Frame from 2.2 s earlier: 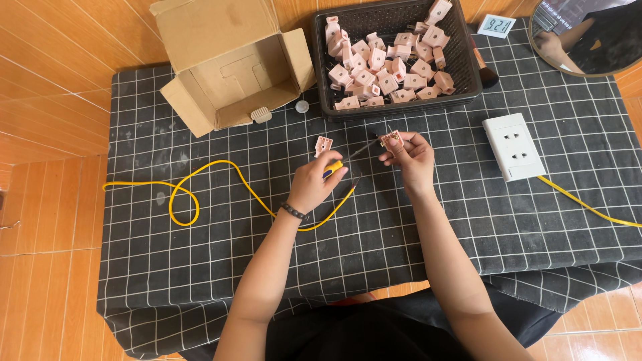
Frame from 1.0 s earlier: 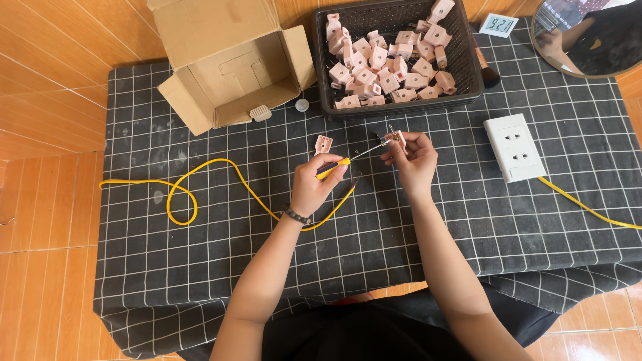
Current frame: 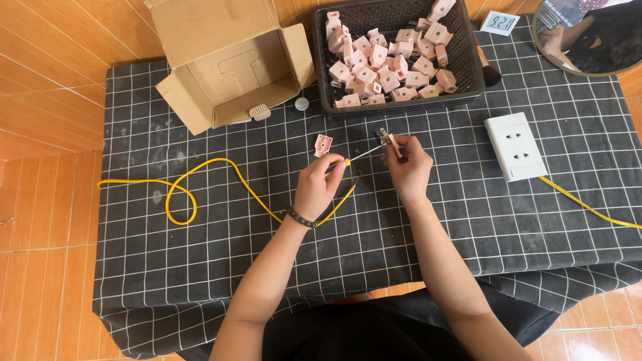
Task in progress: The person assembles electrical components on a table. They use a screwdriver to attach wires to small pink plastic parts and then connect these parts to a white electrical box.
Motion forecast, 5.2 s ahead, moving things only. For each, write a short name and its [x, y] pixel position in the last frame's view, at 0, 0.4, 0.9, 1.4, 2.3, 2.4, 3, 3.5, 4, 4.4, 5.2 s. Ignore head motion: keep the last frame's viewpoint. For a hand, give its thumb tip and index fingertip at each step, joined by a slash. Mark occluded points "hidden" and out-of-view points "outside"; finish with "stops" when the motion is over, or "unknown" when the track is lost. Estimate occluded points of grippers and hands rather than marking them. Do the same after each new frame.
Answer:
pink plug half with metal prongs: [392, 144] [393, 145] [392, 144] [393, 143] [392, 141] [401, 137] [399, 141] [398, 142] [392, 145] [383, 152] [366, 160]
right hand: [388, 144]/[393, 136] [388, 146]/[394, 139] [388, 146]/[394, 140] [389, 146]/[394, 141] [389, 140]/[394, 137] [399, 134]/[398, 135] [399, 132]/[391, 138] [398, 133]/[389, 139] [392, 134]/[383, 141] [384, 145]/[375, 153] [362, 159]/[358, 163]

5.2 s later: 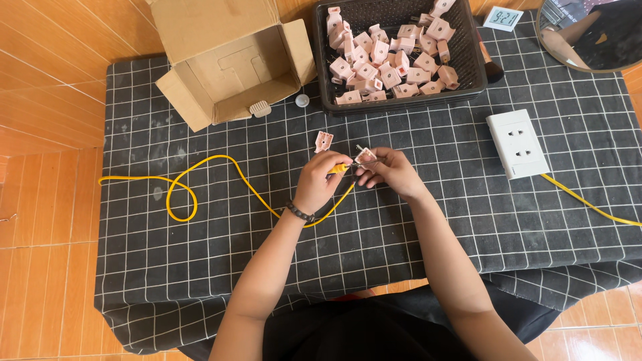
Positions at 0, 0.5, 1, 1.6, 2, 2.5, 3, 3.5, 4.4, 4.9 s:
yellow and blue screwdriver: [345, 167] [345, 167] [345, 166] [344, 164] [345, 166] [346, 166] [336, 149] [350, 158] stops
pink plug half with metal prongs: [366, 157] [361, 162] [361, 165] [360, 163] [361, 164] [360, 166] [377, 146] [394, 138] stops
left hand: [345, 168]/[351, 160] [344, 169]/[350, 159] [343, 168]/[350, 159] [343, 166]/[348, 157] [344, 167]/[350, 160] [344, 167]/[350, 159] [338, 158]/[331, 139] [350, 165]/[348, 151] stops
right hand: [362, 156]/[358, 160] [358, 162]/[353, 165] [353, 172]/[353, 168] [353, 174]/[353, 163] [352, 177]/[352, 164] [352, 173]/[352, 166] [368, 146]/[369, 142] [385, 135]/[390, 131] [384, 139]/[390, 133] [384, 142]/[391, 137]

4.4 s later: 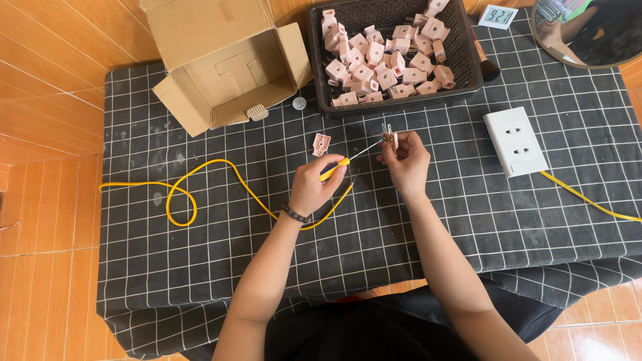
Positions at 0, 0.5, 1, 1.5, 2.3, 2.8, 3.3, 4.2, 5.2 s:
yellow and blue screwdriver: [347, 161] [344, 158] [343, 160] [344, 159] [345, 162] [345, 160] [343, 160] [296, 144] [296, 144]
pink plug half with metal prongs: [391, 140] [389, 142] [388, 143] [388, 144] [388, 143] [387, 143] [385, 143] [350, 172] [352, 177]
left hand: [348, 166]/[345, 154] [344, 162]/[343, 152] [336, 159]/[338, 152] [339, 162]/[339, 149] [338, 162]/[336, 146] [342, 165]/[344, 155] [341, 164]/[342, 154] [337, 162]/[340, 157] [347, 170]/[345, 170]
right hand: [381, 140]/[387, 134] [382, 143]/[388, 138] [382, 145]/[387, 140] [382, 146]/[388, 142] [382, 148]/[387, 142] [382, 149]/[387, 142] [378, 143]/[378, 140] [344, 178]/[343, 172] [343, 191]/[336, 179]

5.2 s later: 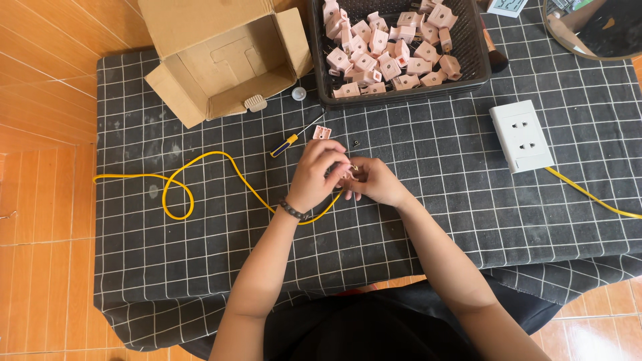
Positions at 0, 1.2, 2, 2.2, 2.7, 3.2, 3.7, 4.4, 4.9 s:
pink plug half with metal prongs: [353, 170] [353, 163] [368, 149] [375, 144] [377, 142] [371, 146] [370, 147] [362, 149] [360, 150]
pink plug cover half: [321, 133] [321, 133] [323, 133] [325, 145] [330, 145] [351, 153] [349, 153] [355, 151] [356, 150]
left hand: [348, 163]/[346, 164] [341, 160]/[343, 157] [324, 147]/[329, 136] [330, 153]/[332, 136] [340, 156]/[331, 130] [349, 170]/[350, 150] [350, 168]/[348, 144] [356, 166]/[354, 141] [354, 164]/[355, 141]
right hand: [343, 184]/[336, 172] [343, 166]/[340, 160] [361, 142]/[358, 142] [369, 135]/[366, 137] [378, 132]/[366, 137] [375, 135]/[363, 138] [374, 135]/[362, 139] [369, 142]/[354, 137] [366, 145]/[352, 137]

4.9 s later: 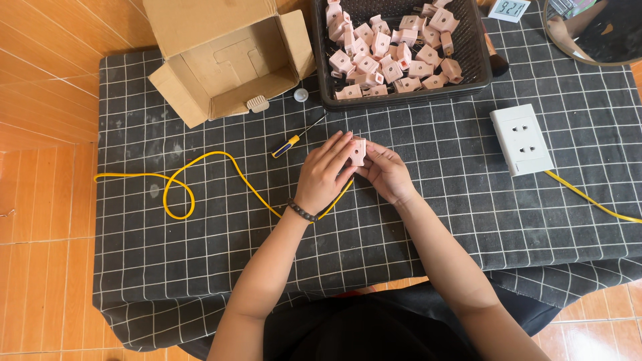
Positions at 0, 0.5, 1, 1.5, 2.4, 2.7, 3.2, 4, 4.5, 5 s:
pink plug half with metal prongs: [361, 151] [366, 147] [395, 132] [392, 134] [380, 137] [361, 149] [353, 153] stops
pink plug cover half: [358, 151] [366, 146] [395, 131] [392, 133] [380, 136] [361, 148] [351, 152] stops
left hand: [356, 165]/[357, 142] [359, 168]/[355, 142] [362, 176]/[360, 151] [364, 176]/[364, 150] [340, 155]/[345, 150] [342, 154]/[348, 150] [348, 160]/[351, 160] [346, 160]/[349, 156] [350, 157]/[338, 137] [353, 156]/[346, 140]
right hand: [368, 146]/[354, 138] [361, 150]/[360, 135] [391, 129]/[389, 119] [387, 131]/[386, 121] [374, 137]/[372, 129] [353, 155]/[356, 145] [344, 167]/[354, 146] [344, 164]/[357, 146] [344, 163]/[350, 144] [343, 166]/[349, 146]

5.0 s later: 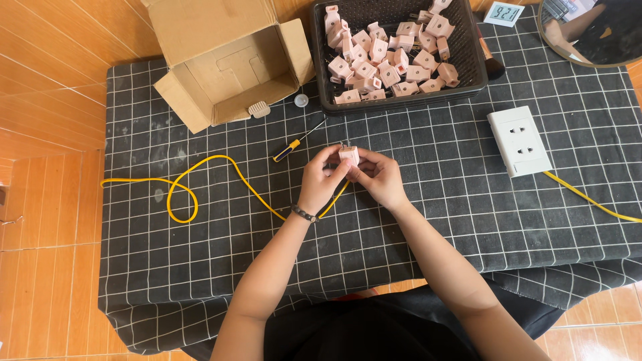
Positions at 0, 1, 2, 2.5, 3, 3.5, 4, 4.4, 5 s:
pink plug half with metal prongs: [350, 156] [341, 160] [314, 148] [338, 163] stops
pink plug cover half: [349, 155] [341, 159] [314, 148] [338, 163] stops
left hand: [353, 158]/[345, 142] [338, 147]/[340, 145] [308, 132]/[313, 132] [337, 148]/[340, 148] [337, 152]/[342, 150] [335, 148]/[338, 147] stops
right hand: [343, 168]/[348, 148] [341, 170]/[342, 160] [333, 157]/[336, 157] [350, 148]/[347, 148] [342, 154]/[339, 159] [344, 156]/[335, 153] [335, 165]/[332, 154] stops

